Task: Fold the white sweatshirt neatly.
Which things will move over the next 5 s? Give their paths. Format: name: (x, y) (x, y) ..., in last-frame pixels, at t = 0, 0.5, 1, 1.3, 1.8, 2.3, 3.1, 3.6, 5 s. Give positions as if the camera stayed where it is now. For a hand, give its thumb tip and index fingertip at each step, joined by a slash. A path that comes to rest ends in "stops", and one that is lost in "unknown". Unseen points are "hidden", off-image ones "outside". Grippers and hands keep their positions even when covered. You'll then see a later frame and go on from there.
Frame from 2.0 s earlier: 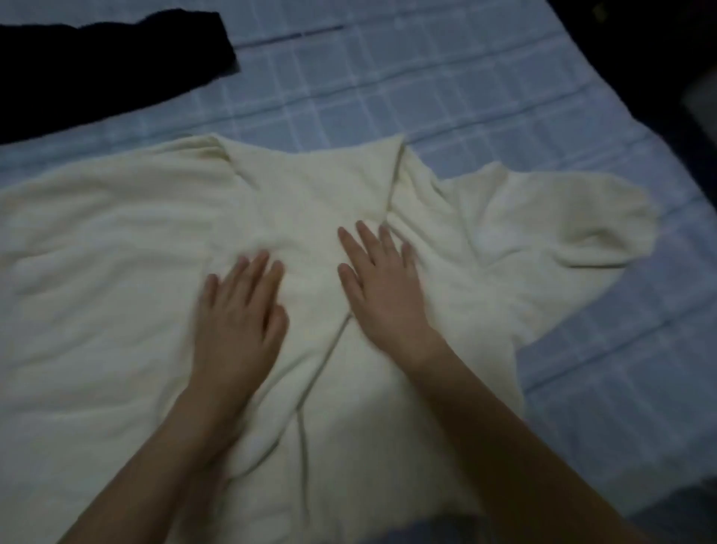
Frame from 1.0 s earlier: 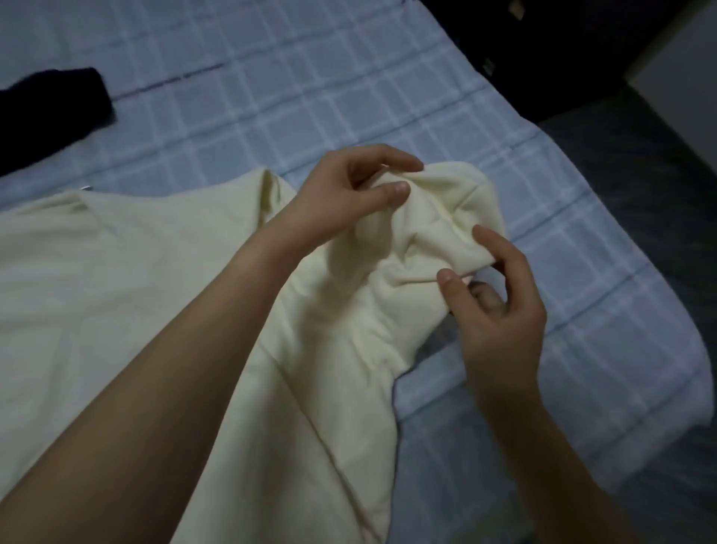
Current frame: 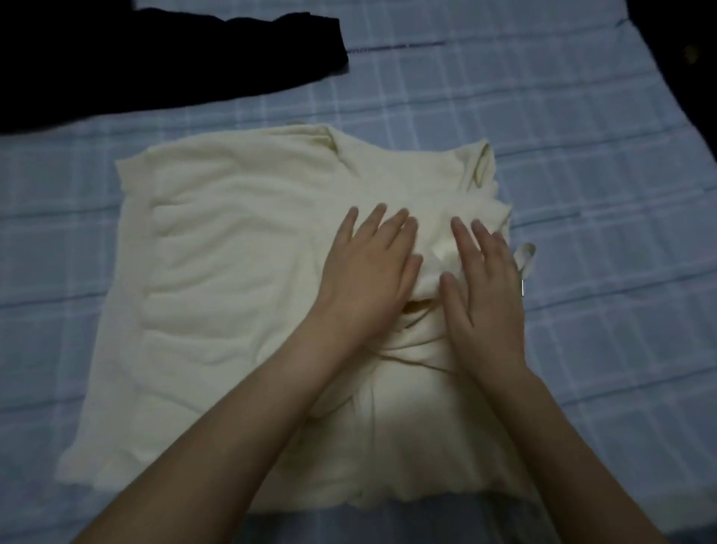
white hooded sweatshirt: (308, 314) (319, 312) (306, 315) (307, 309) (368, 314) (362, 312) (137, 331) (125, 315) (125, 315)
left hand: (414, 252)/(412, 216) (382, 267)/(375, 231) (335, 299)/(325, 259) (434, 281)/(459, 251) (466, 229)/(502, 232) (434, 222)/(452, 196) (108, 214)/(121, 196) (27, 224)/(46, 165) (166, 194)/(159, 150)
right hand: (449, 271)/(458, 224) (422, 270)/(422, 233) (404, 289)/(401, 250) (502, 354)/(522, 323) (493, 359)/(523, 315) (515, 360)/(520, 300) (172, 376)/(185, 308) (24, 420)/(18, 341) (203, 270)/(217, 225)

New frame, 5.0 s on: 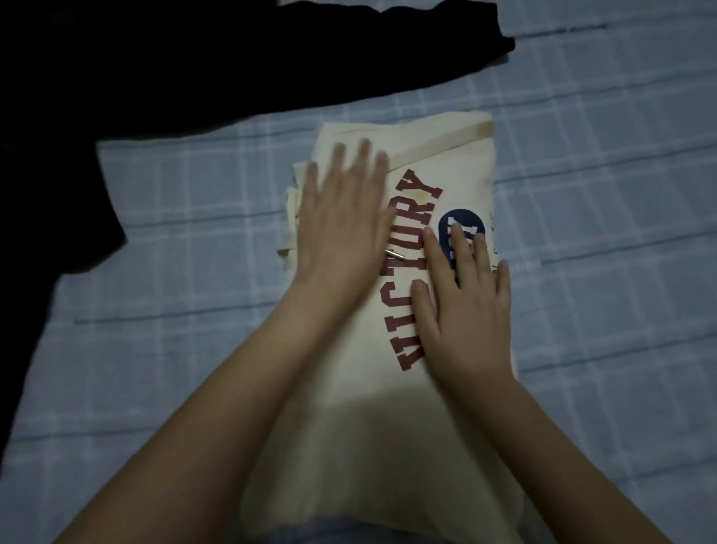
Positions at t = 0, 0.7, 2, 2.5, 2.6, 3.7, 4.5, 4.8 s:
white hooded sweatshirt: (392, 325) (392, 325) (388, 359) (428, 215) (432, 191) (398, 201) (396, 202) (439, 292)
left hand: (387, 198)/(373, 151) (403, 348)/(391, 299) (315, 524)/(297, 481) (322, 244)/(281, 191) (327, 174)/(295, 130) (350, 188)/(343, 157) (350, 204)/(323, 167) (373, 286)/(362, 237)
right hand: (426, 280)/(432, 231) (420, 343)/(437, 294) (492, 532)/(517, 476) (567, 233)/(637, 180) (546, 151)/(604, 97) (447, 167)/(441, 151) (464, 197)/(478, 153) (515, 309)/(527, 256)

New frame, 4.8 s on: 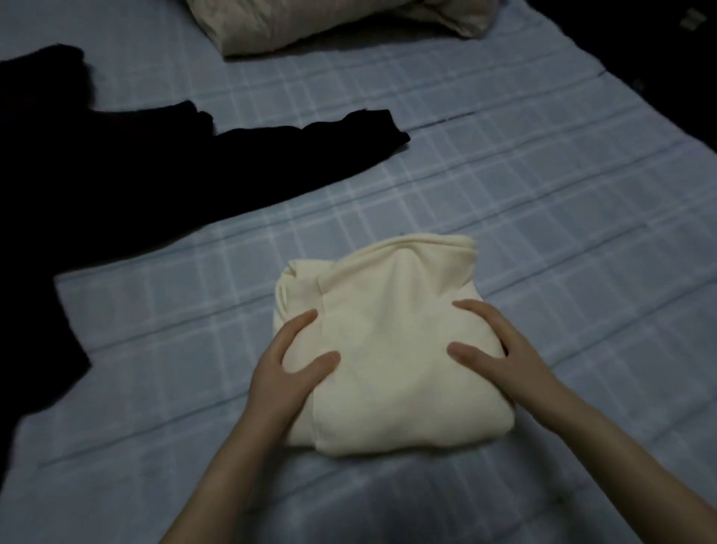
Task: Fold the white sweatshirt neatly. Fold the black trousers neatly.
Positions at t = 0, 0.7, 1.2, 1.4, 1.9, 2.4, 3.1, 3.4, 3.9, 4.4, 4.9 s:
white hooded sweatshirt: (392, 348) outside (698, 168) (704, 164) (697, 162) (697, 162) (697, 162) (697, 162) hidden hidden hidden
left hand: (335, 355)/(318, 314) (668, 159)/(640, 128) (686, 172)/(650, 156) (689, 167)/(651, 147) (686, 170)/(650, 158) outside unknown
right hand: (451, 349)/(452, 302) outside outside outside (704, 155)/(678, 153) outside unknown

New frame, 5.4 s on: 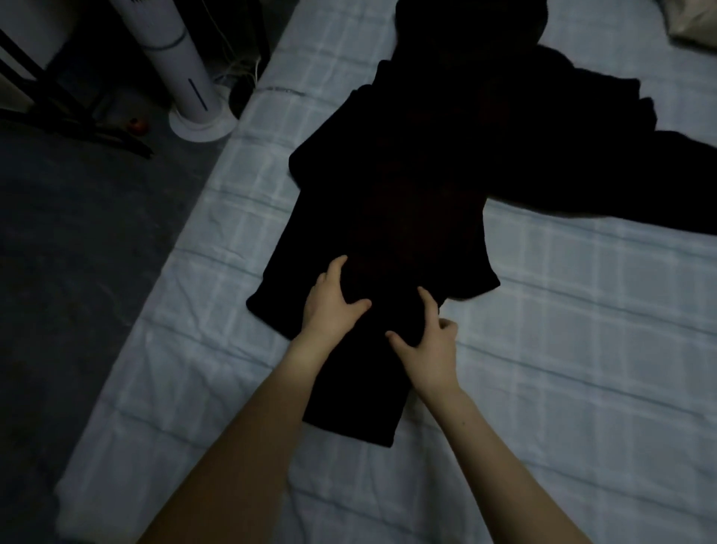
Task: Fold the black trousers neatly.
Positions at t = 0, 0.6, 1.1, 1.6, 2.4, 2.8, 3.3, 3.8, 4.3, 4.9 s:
black trousers: (409, 196) (439, 211) (489, 267) (499, 349) (459, 263) (459, 263) (459, 263) (468, 215) (490, 216) (598, 318)
left hand: (370, 298)/(346, 253) (377, 345)/(351, 296) outside/(434, 498) outside (440, 394)/(412, 338) (428, 350)/(415, 309) (426, 218)/(417, 187) (427, 86)/(440, 68) (599, 157)/(630, 135) outside
right hand: (390, 330)/(420, 286) (467, 365)/(482, 329) outside/(627, 514) outside (479, 408)/(486, 364) (458, 362)/(465, 325) (483, 281)/(511, 235) (448, 150)/(497, 66) (640, 183)/(712, 106) outside

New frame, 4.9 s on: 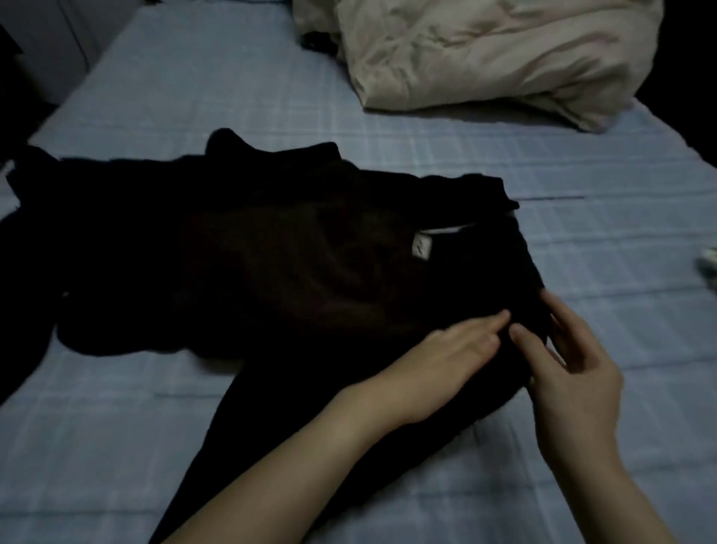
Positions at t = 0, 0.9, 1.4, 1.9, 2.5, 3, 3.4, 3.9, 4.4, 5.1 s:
black trousers: (330, 325) (345, 377) (433, 374) (456, 401) (421, 415) (432, 405) (430, 408) (420, 450) (393, 442) (377, 474)
left hand: (494, 333)/(507, 310) (334, 265)/(311, 236) (473, 241)/(458, 217) (538, 306)/(554, 276) (448, 333)/(433, 315) (487, 512)/(477, 479) (455, 442)/(430, 416) outside outside outside
right hand: (508, 330)/(534, 295) (495, 344)/(514, 310) (623, 357)/(653, 331) (626, 350)/(631, 320) (561, 347)/(600, 315) (616, 399)/(642, 369) (480, 416)/(475, 384) (465, 488)/(468, 430) outside/(405, 531) outside

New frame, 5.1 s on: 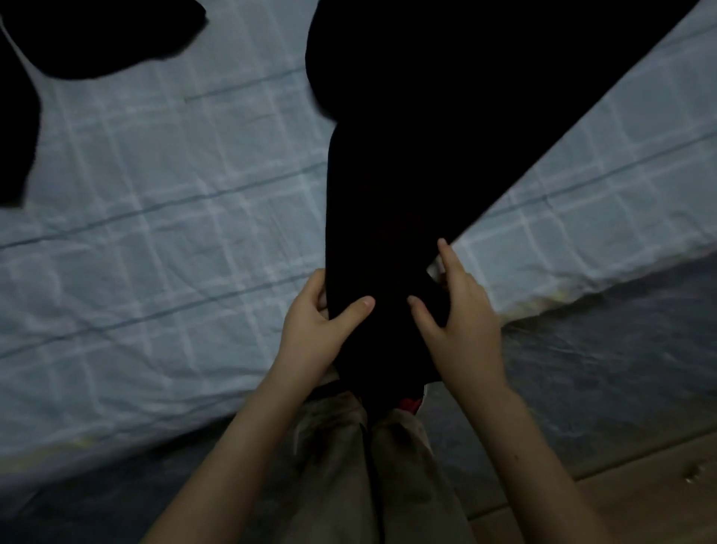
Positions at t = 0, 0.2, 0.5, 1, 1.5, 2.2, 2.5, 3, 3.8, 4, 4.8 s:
black trousers: (437, 112) (436, 120) (438, 119) (424, 129) (428, 109) (428, 137) (433, 134) (433, 134) (449, 114) (443, 112) (411, 176)
left hand: (370, 298)/(356, 277) (378, 307)/(356, 281) (348, 309)/(341, 291) (325, 317)/(333, 289) (292, 267)/(300, 240) (252, 327)/(246, 279) (244, 315)/(226, 260) (315, 292)/(324, 248) outside outside (292, 149)/(284, 94)
right hand: (413, 295)/(442, 239) (414, 328)/(431, 270) (411, 311)/(427, 262) (346, 319)/(377, 267) (400, 304)/(417, 239) (344, 339)/(374, 292) (355, 328)/(392, 281) (360, 259)/(377, 219) outside outside (407, 210)/(464, 164)

